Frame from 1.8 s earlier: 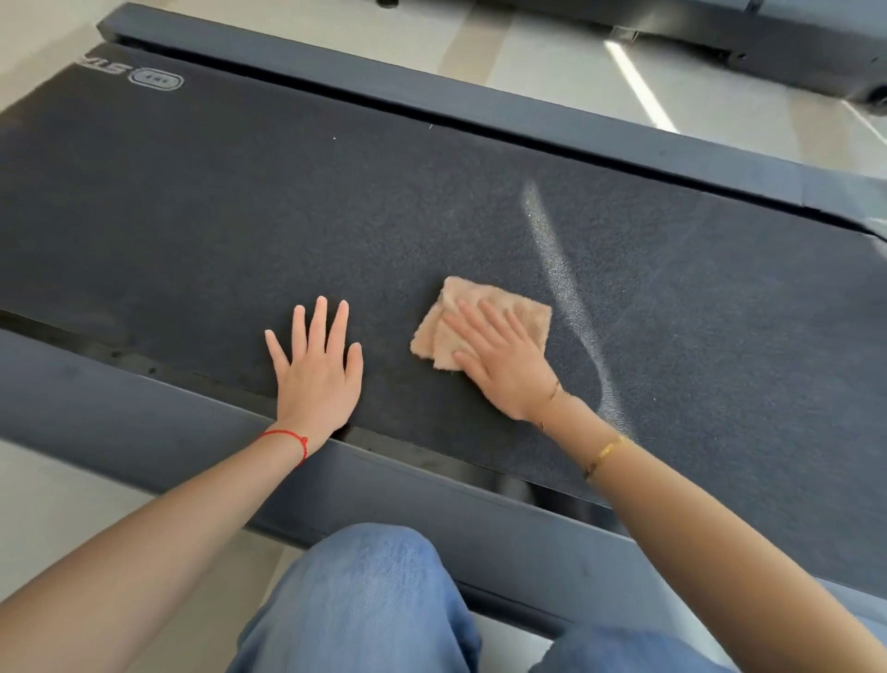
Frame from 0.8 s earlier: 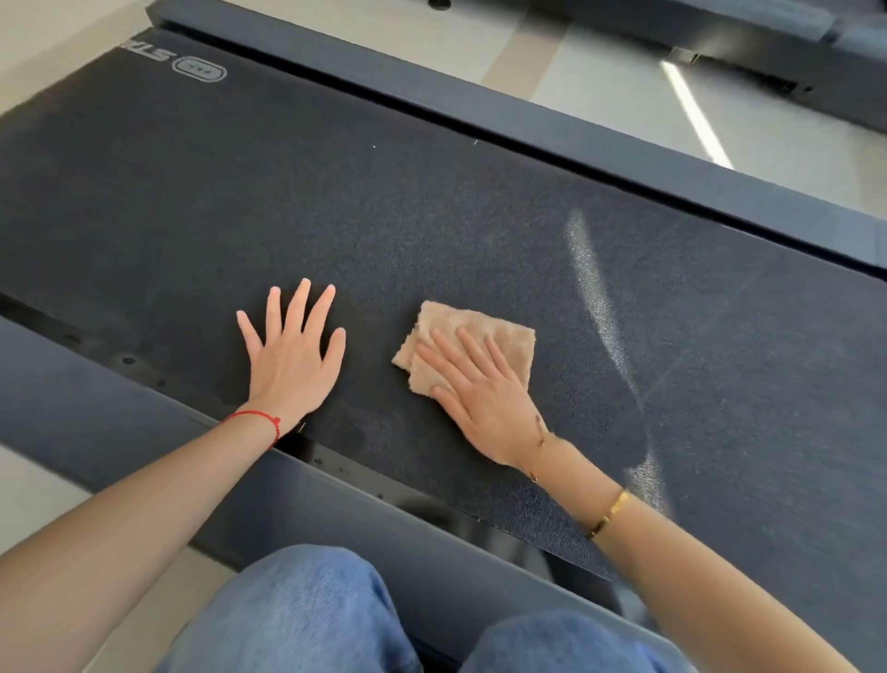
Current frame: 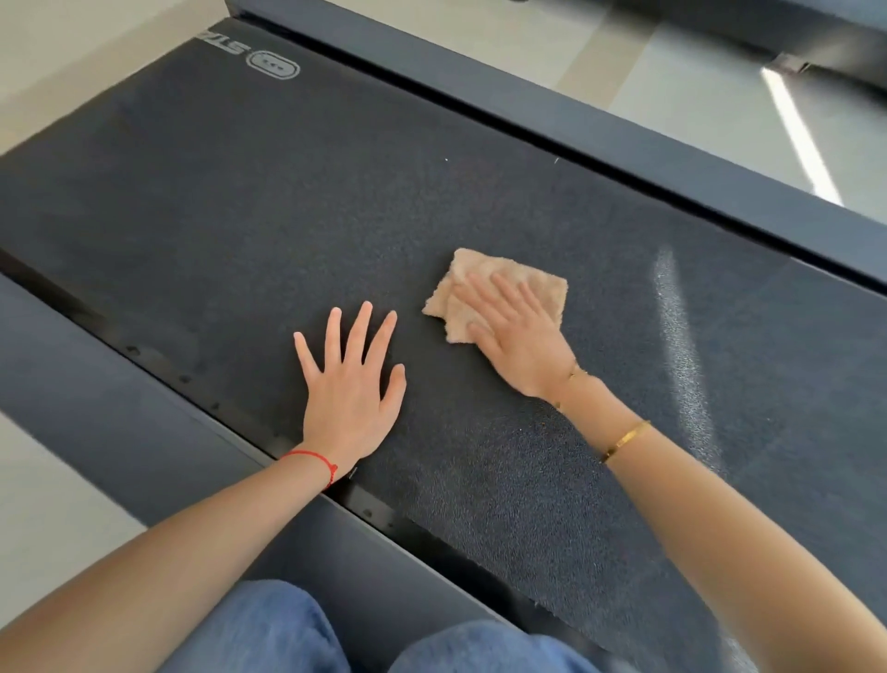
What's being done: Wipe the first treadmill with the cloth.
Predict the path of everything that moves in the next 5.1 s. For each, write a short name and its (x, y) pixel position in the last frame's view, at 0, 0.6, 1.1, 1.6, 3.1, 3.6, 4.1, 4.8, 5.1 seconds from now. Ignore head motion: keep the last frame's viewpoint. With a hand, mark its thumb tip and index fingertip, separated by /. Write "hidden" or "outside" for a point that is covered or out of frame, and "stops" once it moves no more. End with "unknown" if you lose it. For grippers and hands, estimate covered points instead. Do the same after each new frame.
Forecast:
beige cleaning cloth: (498, 296) (499, 307) (525, 253) (569, 270) (293, 360) (298, 282) (200, 225) (156, 150) (230, 100)
left hand: (396, 366)/(386, 319) (395, 367)/(385, 318) (395, 367)/(385, 318) (397, 365)/(387, 317) (169, 327)/(178, 284) (132, 291)/(138, 250) (108, 245)/(98, 205) (111, 242)/(97, 201) (107, 237)/(95, 198)
right hand: (478, 325)/(466, 286) (473, 345)/(456, 307) (491, 270)/(491, 237) (540, 284)/(540, 249) (257, 394)/(249, 348) (265, 304)/(266, 263) (175, 257)/(162, 221) (133, 176)/(122, 148) (199, 111)/(207, 88)

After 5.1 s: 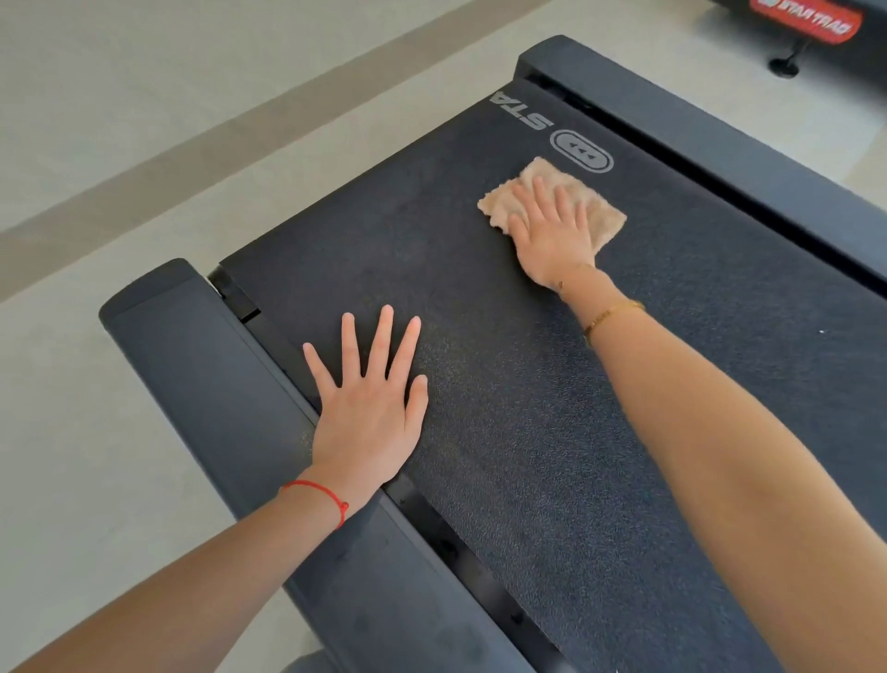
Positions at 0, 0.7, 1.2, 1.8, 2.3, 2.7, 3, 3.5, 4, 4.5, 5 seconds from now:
beige cleaning cloth: (552, 208) (629, 259) (656, 397) (645, 531) (761, 332) (619, 215) (556, 236) (624, 371) (690, 442) (478, 432) (565, 574)
left hand: (419, 375)/(409, 319) (418, 377)/(410, 318) (427, 377)/(416, 322) (479, 409)/(476, 353) (486, 404)/(489, 349) (489, 405)/(489, 346) (488, 405)/(488, 346) (491, 407)/(489, 348) (460, 420)/(467, 364) (377, 415)/(377, 366) (379, 416)/(376, 365)
right hand: (516, 216)/(521, 185) (585, 263)/(593, 228) (620, 422)/(618, 370) (602, 574)/(587, 504) (720, 331)/(730, 294) (582, 218)/(580, 189) (529, 253)/(522, 216) (581, 404)/(575, 351) (639, 462)/(637, 405) (438, 469)/(423, 411) (529, 632)/(504, 558)

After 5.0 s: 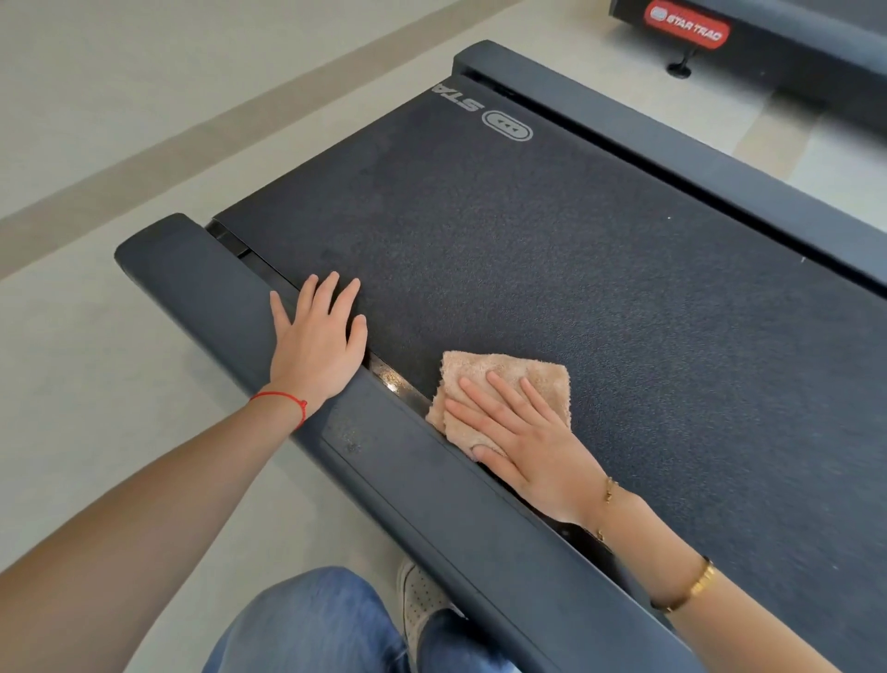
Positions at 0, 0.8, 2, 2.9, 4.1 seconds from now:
beige cleaning cloth: (502, 402) (440, 260) (469, 260) (646, 388) (680, 324)
left hand: (354, 314)/(350, 279) (359, 311)/(349, 269) (364, 315)/(350, 272) (482, 348)/(483, 302) (533, 356)/(532, 312)
right hand: (478, 446)/(457, 399) (417, 286)/(407, 252) (442, 284)/(435, 250) (613, 407)/(613, 363) (649, 339)/(647, 305)

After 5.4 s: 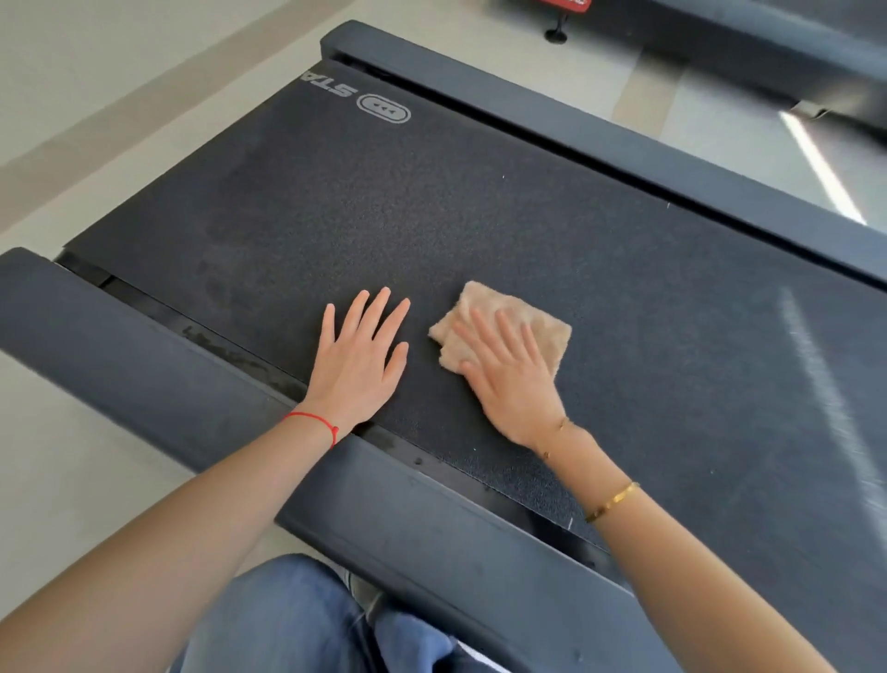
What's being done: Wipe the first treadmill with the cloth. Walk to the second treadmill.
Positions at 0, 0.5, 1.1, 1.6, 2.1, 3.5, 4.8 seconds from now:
beige cleaning cloth: (500, 333) (473, 300) (493, 377) (488, 392) (463, 419) hidden hidden
left hand: (399, 343)/(398, 299) (349, 358)/(351, 313) (345, 362)/(346, 317) (389, 392)/(384, 346) (376, 405)/(373, 361) unknown
right hand: (469, 361)/(460, 321) (445, 321)/(442, 285) (459, 411)/(454, 359) (495, 394)/(523, 346) (472, 391)/(484, 391) unknown

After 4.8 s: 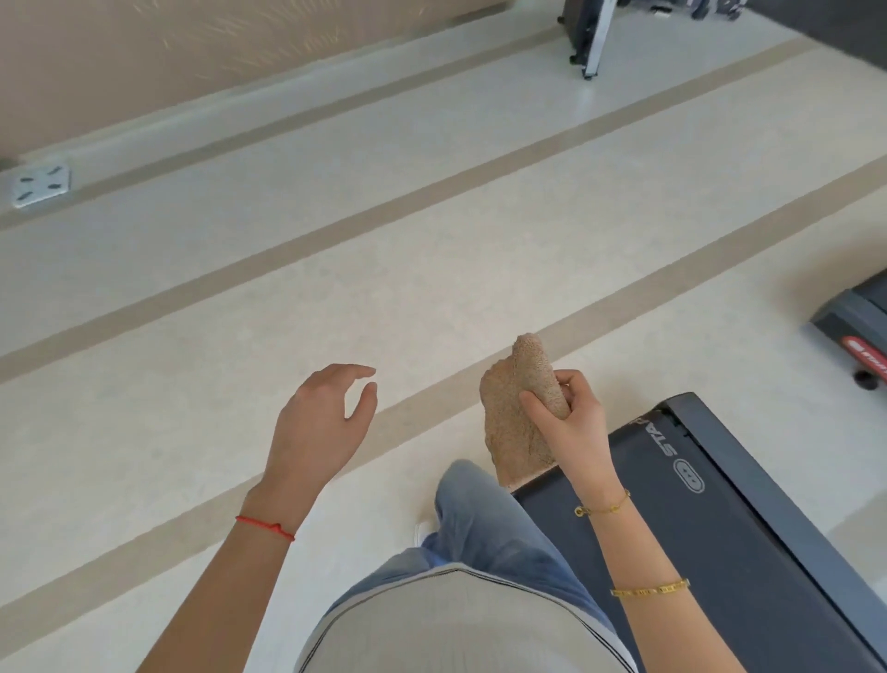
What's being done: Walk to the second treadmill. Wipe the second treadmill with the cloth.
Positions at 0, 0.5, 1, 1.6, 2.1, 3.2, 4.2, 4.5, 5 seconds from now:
beige cleaning cloth: (524, 408) (628, 272) (811, 197) outside outside outside outside stops
left hand: (366, 387)/(371, 374) (520, 216)/(524, 214) (723, 129)/(726, 131) outside outside outside outside outside outside
right hand: (524, 392)/(539, 384) (632, 260)/(647, 259) (821, 187)/(837, 188) outside outside outside outside outside outside

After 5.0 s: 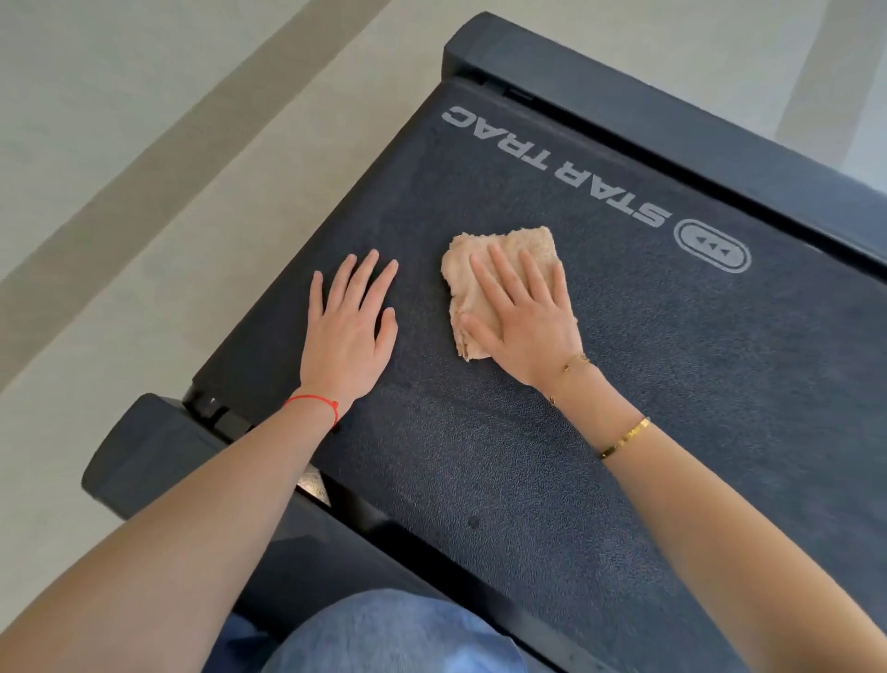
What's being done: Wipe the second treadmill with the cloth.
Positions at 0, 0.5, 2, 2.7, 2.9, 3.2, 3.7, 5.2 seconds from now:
beige cleaning cloth: (502, 289) (506, 257) (494, 139) (487, 134) (486, 135) (485, 135) (441, 206) (509, 260)
left hand: (383, 307)/(384, 264) (387, 307)/(386, 265) (386, 308)/(387, 265) (385, 308)/(387, 266) (385, 308)/(387, 266) (386, 307)/(387, 265) (365, 298)/(363, 260) (380, 340)/(380, 298)
right hand: (471, 314)/(484, 258) (465, 287)/(476, 229) (467, 137)/(484, 105) (484, 148)/(489, 108) (480, 156)/(489, 112) (469, 157)/(477, 122) (436, 206)/(428, 208) (470, 279)/(472, 227)

